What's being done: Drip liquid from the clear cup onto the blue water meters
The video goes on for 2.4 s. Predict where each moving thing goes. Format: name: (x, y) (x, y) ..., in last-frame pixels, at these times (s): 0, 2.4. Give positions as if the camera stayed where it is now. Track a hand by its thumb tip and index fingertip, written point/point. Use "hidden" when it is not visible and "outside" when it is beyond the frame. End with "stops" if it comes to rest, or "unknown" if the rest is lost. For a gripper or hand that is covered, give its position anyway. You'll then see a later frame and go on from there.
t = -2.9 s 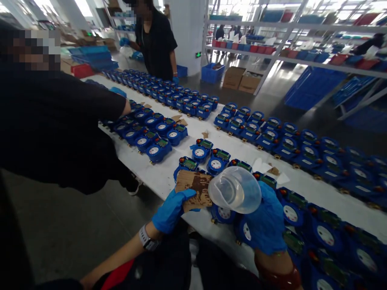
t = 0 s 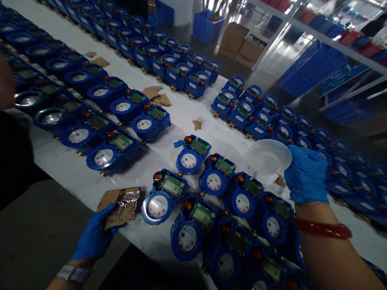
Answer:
clear plastic measuring cup: (268, 159) (255, 158)
right hand: (288, 147)/(288, 156) (272, 147)/(280, 156)

